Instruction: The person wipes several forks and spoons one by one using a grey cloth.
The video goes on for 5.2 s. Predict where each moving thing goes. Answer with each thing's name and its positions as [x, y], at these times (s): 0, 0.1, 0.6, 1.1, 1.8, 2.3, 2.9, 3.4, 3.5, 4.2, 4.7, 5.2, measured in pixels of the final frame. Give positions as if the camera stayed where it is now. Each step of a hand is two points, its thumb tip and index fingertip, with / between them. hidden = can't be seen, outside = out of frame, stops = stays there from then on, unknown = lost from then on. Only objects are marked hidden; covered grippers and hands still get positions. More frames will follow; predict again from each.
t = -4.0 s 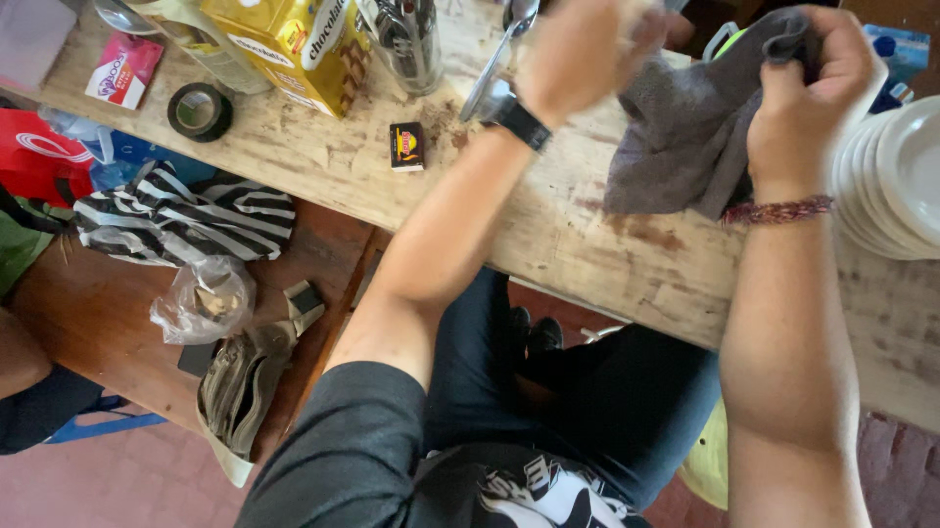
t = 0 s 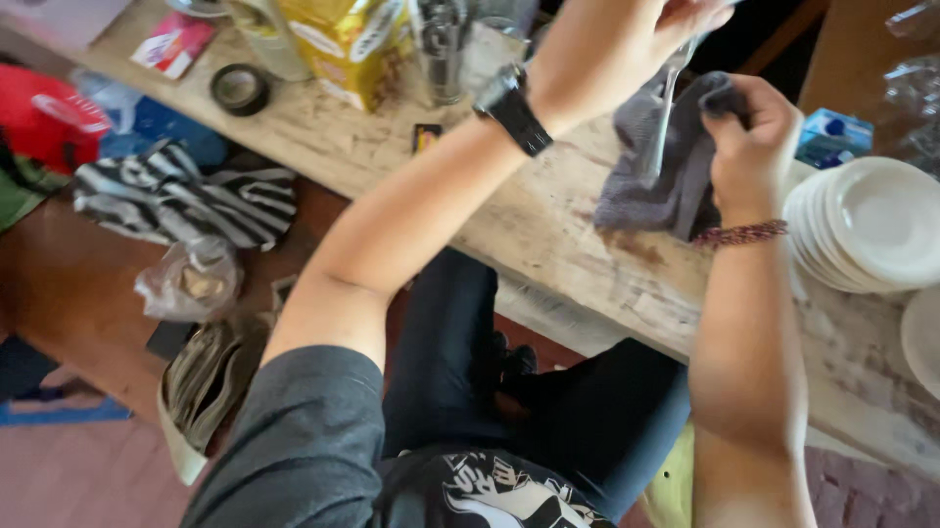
grey cloth: [668, 164] [662, 166] [681, 160] [684, 167] [675, 171] [717, 159] [703, 161] [714, 157] [702, 164] [700, 159] [739, 140] [738, 143]
metal fork: hidden [687, 103] [712, 73] [730, 68] [689, 22] [763, 75] [758, 70] [767, 84] [756, 79] [747, 76] [744, 102] [751, 103]
right hand: [711, 107]/[710, 90] [712, 109]/[707, 89] [724, 93]/[705, 96] [713, 97]/[718, 99] [690, 113]/[688, 113] [797, 72]/[795, 44] [767, 78]/[770, 74] [794, 75]/[785, 79] [773, 82]/[766, 85] [775, 73]/[765, 78] [860, 64]/[831, 73] [834, 69]/[817, 65]

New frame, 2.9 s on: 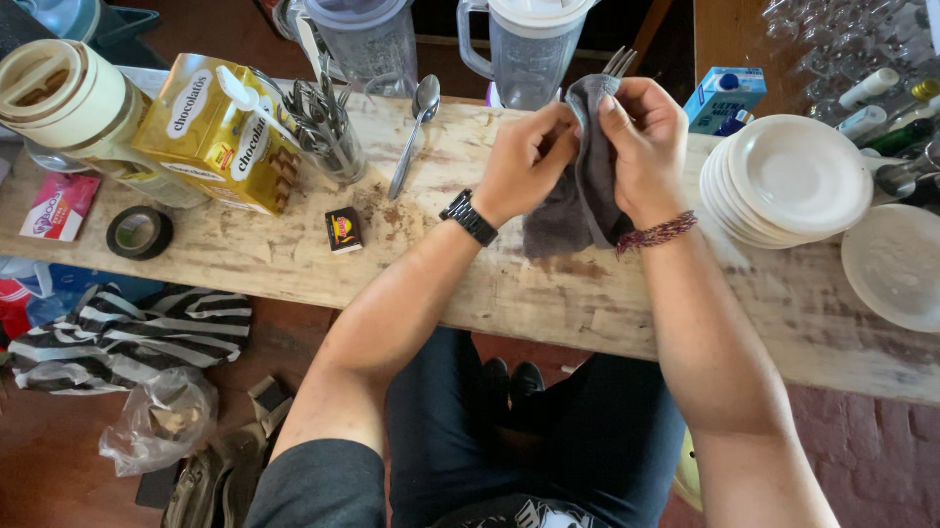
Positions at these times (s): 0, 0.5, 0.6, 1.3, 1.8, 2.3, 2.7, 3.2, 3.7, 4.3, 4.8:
grey cloth: [579, 183] [588, 176] [580, 184] [577, 181] [602, 156] [600, 162] [597, 169] [606, 170] [623, 157] [609, 166] [624, 155]
metal fork: [590, 97] [603, 106] [593, 105] [585, 104] [591, 126] [595, 128] [598, 134] [604, 133] stops
left hand: [573, 129]/[574, 124] [585, 141]/[583, 136] [581, 142]/[580, 134] [571, 141]/[571, 129] [587, 140]/[583, 136] [589, 138]/[586, 129] [593, 146]/[588, 138] stops
right hand: [602, 100]/[603, 96] [623, 92]/[619, 96] [610, 101]/[606, 105] [607, 94]/[602, 99] [670, 69]/[652, 82] [649, 82]/[635, 82] [625, 88]/[624, 89] [651, 84]/[647, 86] [680, 76]/[667, 58] [641, 87]/[642, 84] [675, 80]/[656, 81]

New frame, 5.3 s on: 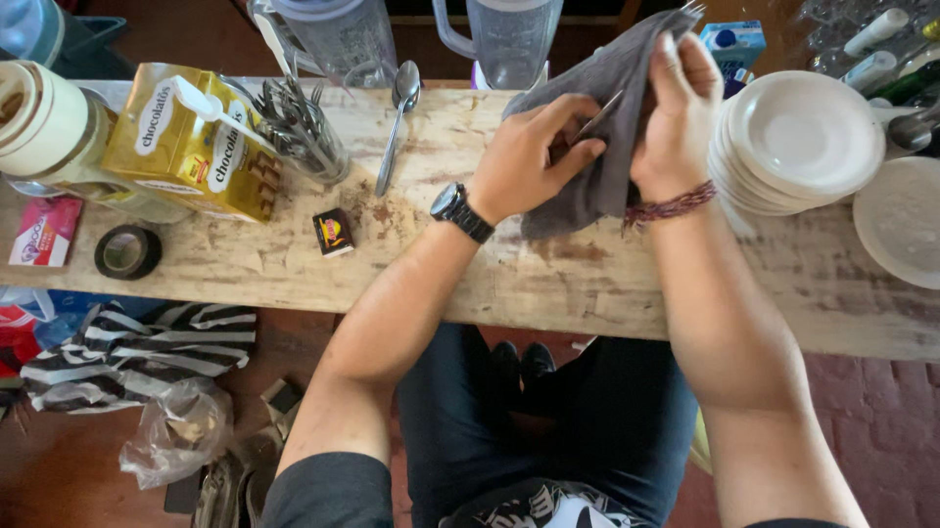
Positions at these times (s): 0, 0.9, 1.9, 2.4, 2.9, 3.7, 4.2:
grey cloth: [609, 132] [570, 153] [539, 174] [540, 167] [540, 164] [540, 166] [526, 174]
metal fork: [620, 97] [578, 37] [435, 83] hidden hidden [378, 214] [378, 214]
left hand: [600, 141]/[591, 104] [593, 132]/[565, 52] [416, 27]/[447, 53] unknown
right hand: [659, 39]/[646, 47] [582, 84]/[575, 81] [538, 121]/[550, 127] [542, 101]/[564, 113] [544, 101]/[560, 108] [546, 99]/[551, 103] [526, 108]/[536, 112]

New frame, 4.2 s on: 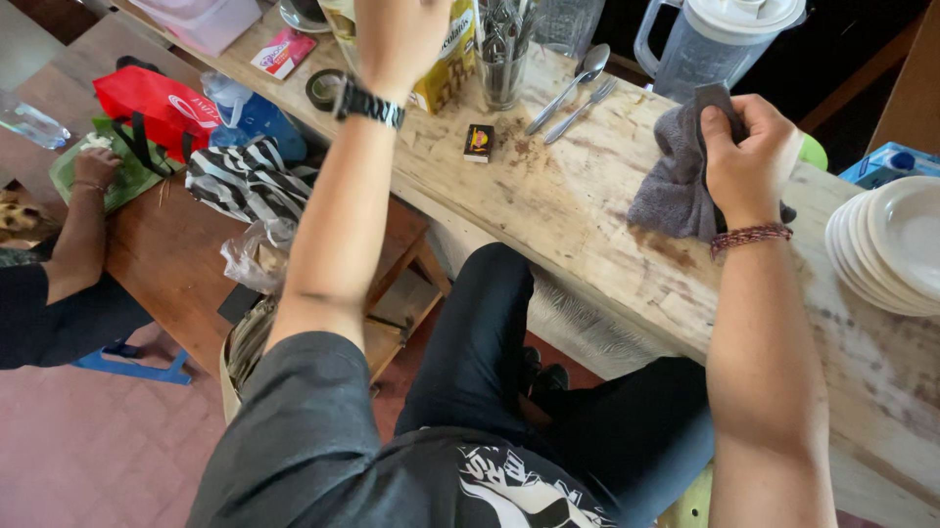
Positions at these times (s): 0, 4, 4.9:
grey cloth: [679, 173] [694, 167] [704, 149]
metal fork: hidden [661, 72] [733, 61]
right hand: [711, 113]/[717, 121] [751, 95]/[736, 105] [729, 104]/[724, 114]

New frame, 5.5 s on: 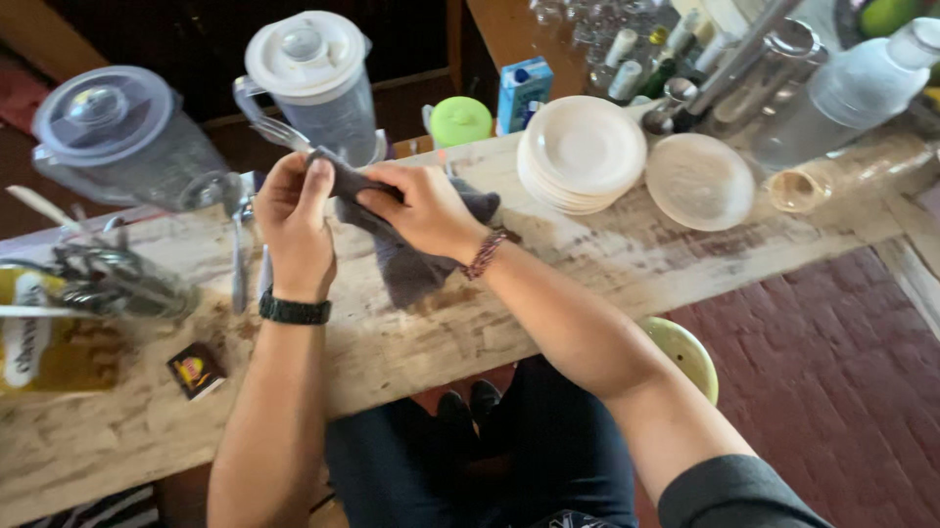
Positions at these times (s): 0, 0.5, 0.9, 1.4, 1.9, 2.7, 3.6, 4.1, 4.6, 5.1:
grey cloth: [399, 242] [405, 235] [395, 252] [390, 254] [389, 225] [409, 227] [409, 229] [405, 227] [422, 214] [421, 214]
metal fork: [301, 147] [358, 142] [342, 144] [332, 157] [267, 174] hidden [390, 190] [381, 176] [389, 186] [387, 184]
left hand: [325, 167]/[325, 163] [331, 172]/[339, 166] [349, 186]/[344, 167] [337, 189]/[332, 167] [271, 177]/[278, 168] [395, 207]/[390, 204] [390, 208]/[385, 196] [375, 201]/[376, 195] [384, 205]/[382, 199] [386, 206]/[380, 197]
right hand: [364, 196]/[367, 182] [386, 182]/[391, 179] [372, 186]/[385, 191] [366, 202]/[368, 195] [379, 174]/[373, 177] [394, 158]/[398, 166] [387, 159]/[388, 166] [405, 154]/[396, 164] [436, 124]/[432, 152] [449, 120]/[432, 141]

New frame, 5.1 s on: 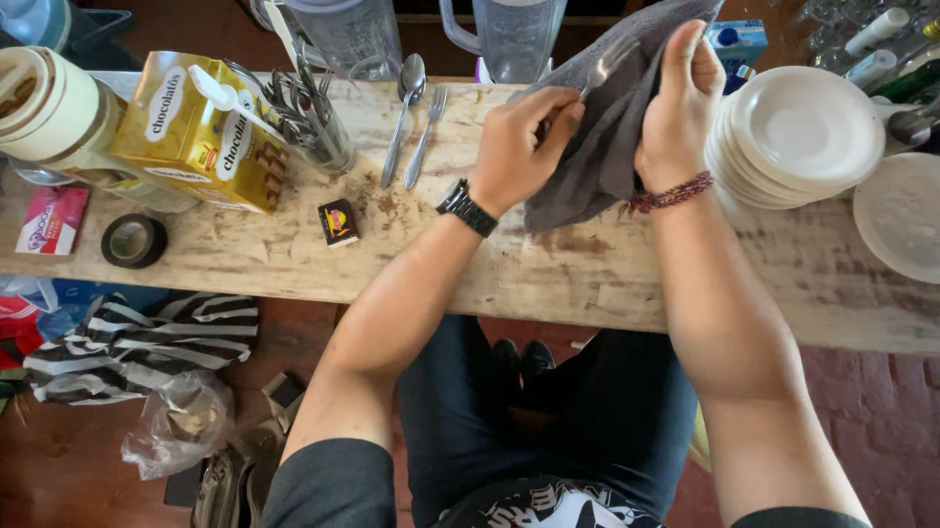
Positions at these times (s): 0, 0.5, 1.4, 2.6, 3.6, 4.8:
grey cloth: [605, 132] [589, 140] [598, 120] [622, 132] [602, 159] [594, 153]
metal fork: [590, 85] [581, 74] [615, 114] [637, 96] [627, 91] outside
left hand: [579, 109]/[576, 98] [575, 97]/[572, 86] [598, 155]/[601, 118] [594, 145]/[595, 128] [603, 144]/[601, 124] [577, 91]/[569, 92]
right hand: [691, 28]/[654, 52] [647, 43]/[622, 36] [686, 26]/[669, 41] [701, 31]/[683, 49] [659, 44]/[628, 53] [612, 66]/[637, 31]

